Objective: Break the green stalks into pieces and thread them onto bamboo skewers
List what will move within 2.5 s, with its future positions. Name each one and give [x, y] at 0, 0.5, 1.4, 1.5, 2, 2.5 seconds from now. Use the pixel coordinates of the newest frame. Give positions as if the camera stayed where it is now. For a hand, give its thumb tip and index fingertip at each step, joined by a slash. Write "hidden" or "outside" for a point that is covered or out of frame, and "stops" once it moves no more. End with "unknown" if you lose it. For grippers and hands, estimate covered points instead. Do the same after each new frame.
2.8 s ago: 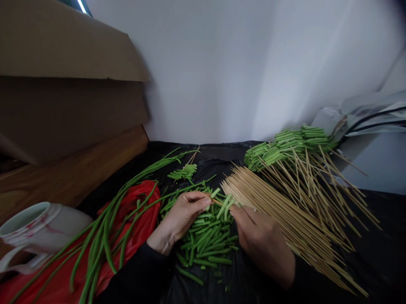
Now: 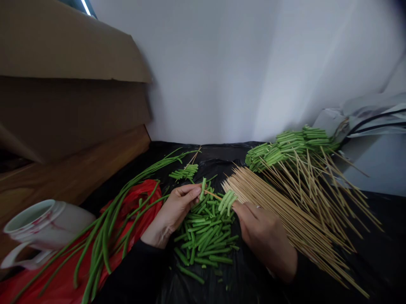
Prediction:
short green stalk piece: [204, 187] [204, 186] [209, 190] [210, 191] [220, 201] [224, 194]
left hand: [203, 190]/[204, 187] [204, 192]/[201, 188] [209, 196]/[207, 195] [212, 198]/[209, 196] [219, 205]/[216, 203] [202, 189]/[200, 188]

